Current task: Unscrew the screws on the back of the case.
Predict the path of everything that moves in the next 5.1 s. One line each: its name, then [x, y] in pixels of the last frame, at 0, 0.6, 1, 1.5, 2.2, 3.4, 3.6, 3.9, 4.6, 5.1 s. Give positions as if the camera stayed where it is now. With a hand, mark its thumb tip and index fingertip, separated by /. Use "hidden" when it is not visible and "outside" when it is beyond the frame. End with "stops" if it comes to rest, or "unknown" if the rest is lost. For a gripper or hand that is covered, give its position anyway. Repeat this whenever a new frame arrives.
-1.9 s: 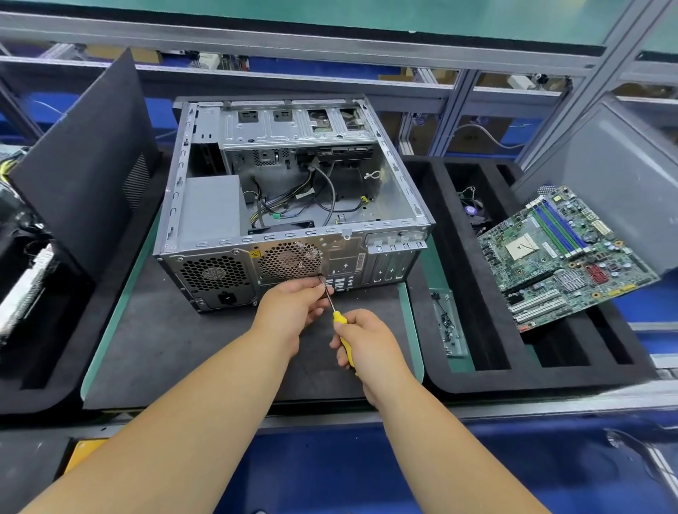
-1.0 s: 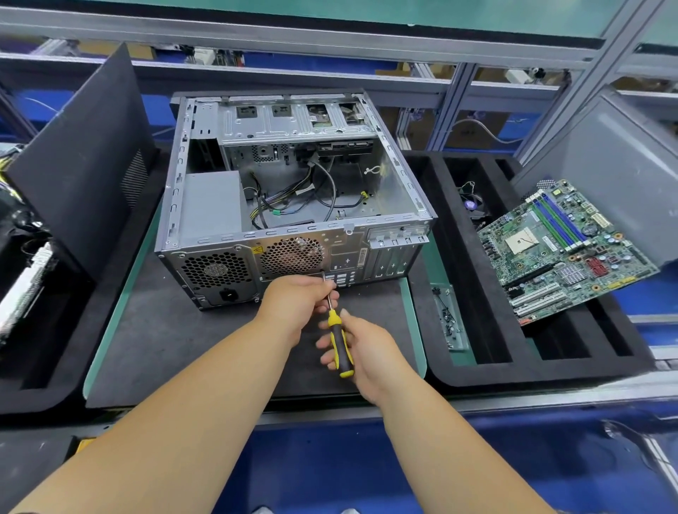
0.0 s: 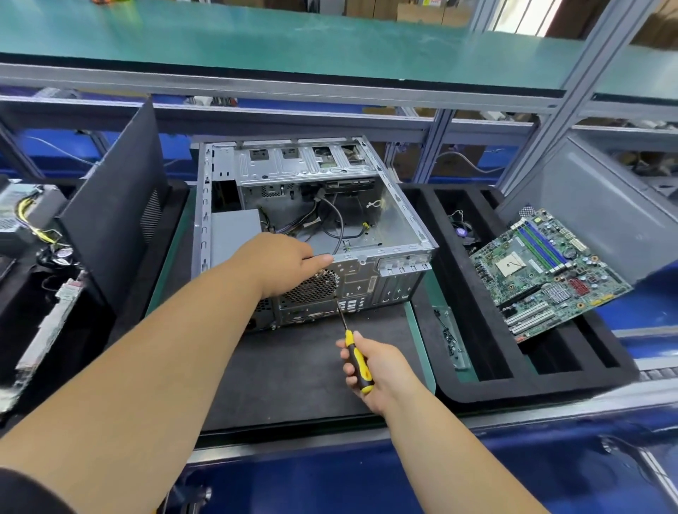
yellow and black screwdriver: [354, 351] [358, 335] [351, 353] [350, 336] [351, 349] [349, 337] [354, 336] [353, 349] [355, 338] [351, 355]
left hand: [329, 255]/[302, 271] [328, 260]/[317, 254] [327, 264]/[330, 251] [326, 263]/[330, 252] [326, 263]/[327, 258] [325, 264]/[322, 259] stops
right hand: [353, 336]/[333, 348] [353, 332]/[358, 343] [344, 335]/[336, 350] [352, 334]/[346, 351] [350, 335]/[338, 350] [354, 334]/[344, 360] [353, 333]/[362, 349] [350, 327]/[345, 351] [349, 335]/[362, 348] [348, 338]/[328, 354]

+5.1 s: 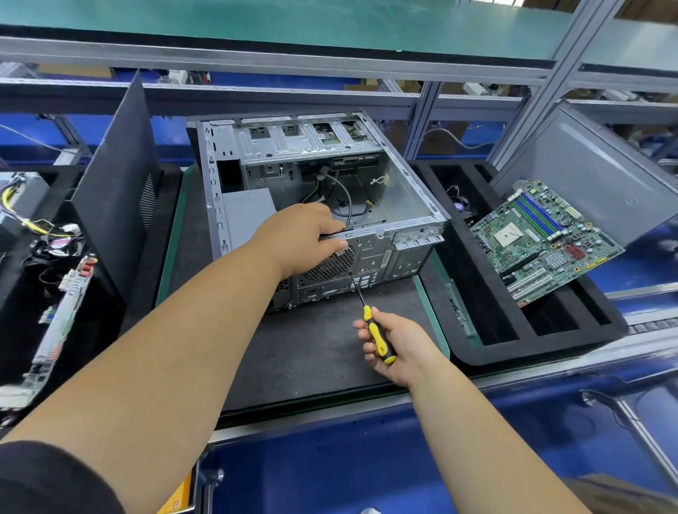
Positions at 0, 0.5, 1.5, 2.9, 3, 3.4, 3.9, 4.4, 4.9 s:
yellow and black screwdriver: [373, 326] [373, 311] [371, 324] [375, 324] [375, 320] [373, 324] [373, 314] [370, 311] [372, 323]
right hand: [368, 311]/[351, 327] [365, 314]/[383, 324] [367, 309]/[356, 328] [369, 309]/[362, 326] [367, 309]/[370, 323] [367, 308]/[365, 323] [364, 313]/[374, 322] [372, 308]/[372, 321] [371, 308]/[365, 322]

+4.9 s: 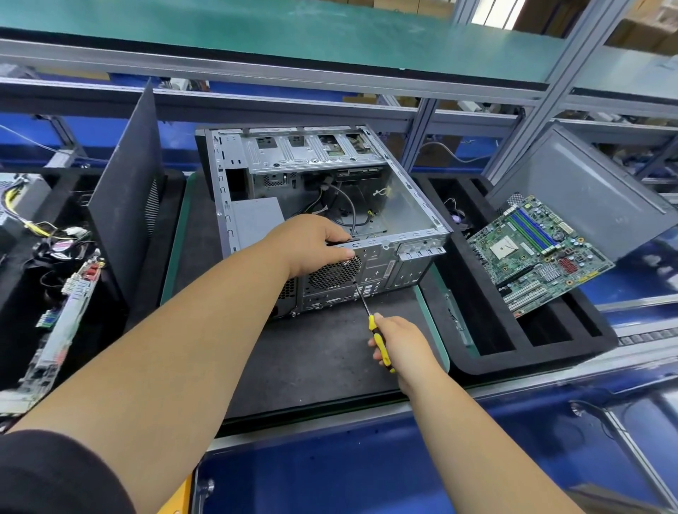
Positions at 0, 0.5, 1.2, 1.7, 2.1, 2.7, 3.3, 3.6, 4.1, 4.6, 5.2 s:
yellow and black screwdriver: [376, 332] [336, 328] [313, 340] [316, 334] [313, 336] [312, 340] [314, 343] [334, 325] [313, 320] [310, 316] [307, 317]
left hand: [352, 251]/[349, 246] [303, 255]/[309, 247] [280, 254]/[274, 257] [280, 255]/[274, 256] [281, 255]/[275, 256] [282, 256]/[284, 255] [282, 259]/[289, 249] [299, 231]/[274, 246] [298, 244]/[290, 259] [304, 235]/[285, 243] [307, 237]/[294, 268]
right hand: [375, 317]/[369, 330] [329, 327]/[336, 332] [312, 330]/[302, 332] [301, 325]/[307, 332] [297, 329]/[305, 331] [305, 326]/[296, 329] [304, 327]/[298, 335] [314, 323]/[311, 324] [298, 294]/[298, 295] [298, 292]/[292, 295] [297, 292]/[290, 295]

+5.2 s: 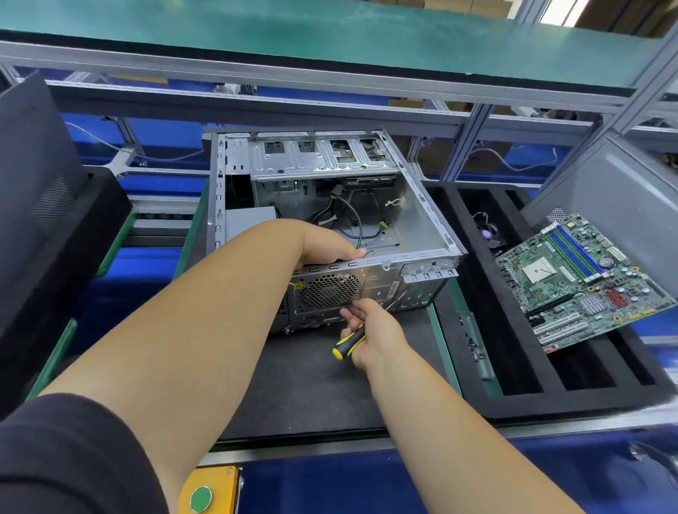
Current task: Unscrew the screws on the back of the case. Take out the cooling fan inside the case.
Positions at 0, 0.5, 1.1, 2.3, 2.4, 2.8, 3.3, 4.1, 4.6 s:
yellow and black screwdriver: [360, 333] [362, 361] [372, 355] [368, 338] [368, 338] [373, 348] [486, 345] [521, 321] [526, 329]
left hand: [367, 251]/[351, 281] [368, 254]/[356, 279] [349, 259]/[340, 267] [362, 258]/[355, 282] [362, 258]/[355, 280] [362, 256]/[353, 275] [373, 242]/[351, 248] [412, 240]/[416, 227] [422, 236]/[428, 225]
right hand: [350, 305]/[344, 308] [364, 345]/[357, 350] [359, 335]/[360, 342] [351, 307]/[354, 309] [350, 308]/[356, 310] [362, 320]/[360, 322] [464, 322]/[470, 331] [524, 322]/[525, 315] [522, 291]/[524, 291]

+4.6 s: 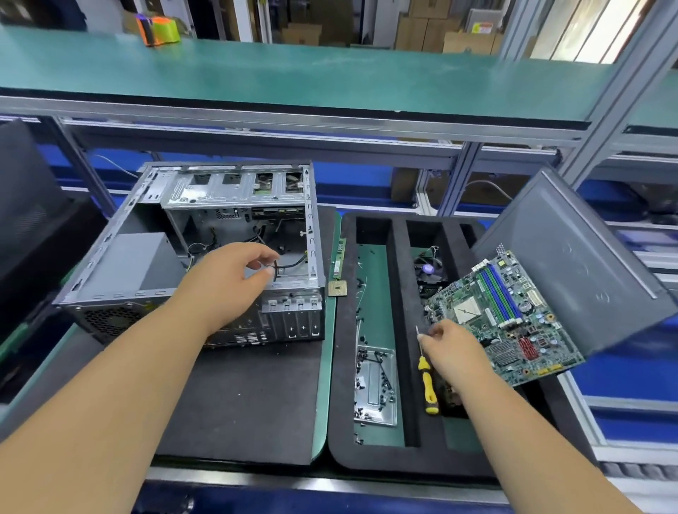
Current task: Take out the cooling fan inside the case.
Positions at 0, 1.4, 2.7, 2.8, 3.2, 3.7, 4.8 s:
black square cooling fan: hidden [237, 297] [336, 195] [357, 209] [424, 242] [442, 254] [432, 265]
left hand: [268, 267]/[280, 256] [165, 231]/[170, 224] [307, 198]/[315, 205] [328, 210]/[334, 219] [386, 226]/[382, 233] [342, 210]/[349, 198] [221, 250]/[229, 230]
right hand: [420, 332]/[428, 332] [244, 294]/[240, 280] [374, 185]/[370, 204] [391, 191]/[385, 207] [446, 231]/[439, 242] [466, 251]/[475, 243] [342, 258]/[336, 241]

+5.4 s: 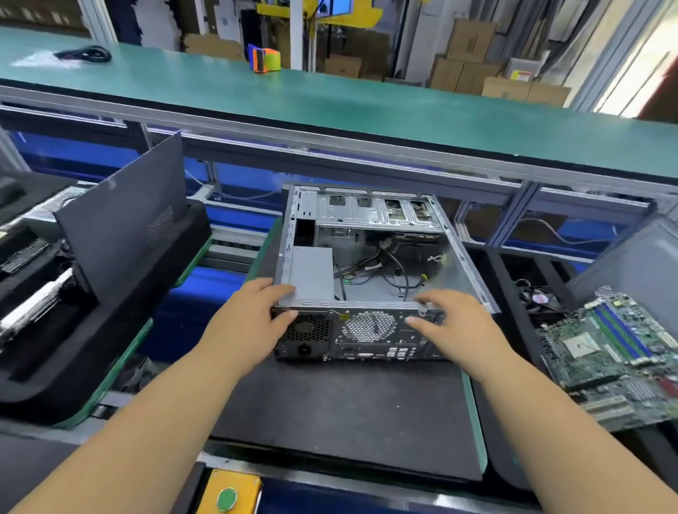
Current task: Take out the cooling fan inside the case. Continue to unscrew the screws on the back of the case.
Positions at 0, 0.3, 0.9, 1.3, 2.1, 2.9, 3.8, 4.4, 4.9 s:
yellow and black screwdriver: [568, 404] [568, 404] [570, 411] [572, 416] [560, 355] [412, 374] [403, 396] [390, 387] [393, 376]
open metal computer case: [373, 270] [372, 274] [405, 289] [417, 294] [421, 298] [406, 297] stops
left hand: [292, 311]/[293, 285] [286, 318]/[295, 289] [337, 356]/[337, 310] [390, 348]/[392, 314] [383, 351]/[389, 322] [373, 348]/[385, 319] [378, 339]/[382, 325] stops
right hand: [408, 318]/[414, 298] [422, 318]/[418, 305] [479, 329]/[470, 310] [570, 379]/[571, 369] [570, 368]/[567, 365] [416, 385]/[415, 384] [403, 389]/[386, 395] [400, 382]/[376, 391] [397, 381]/[399, 396]

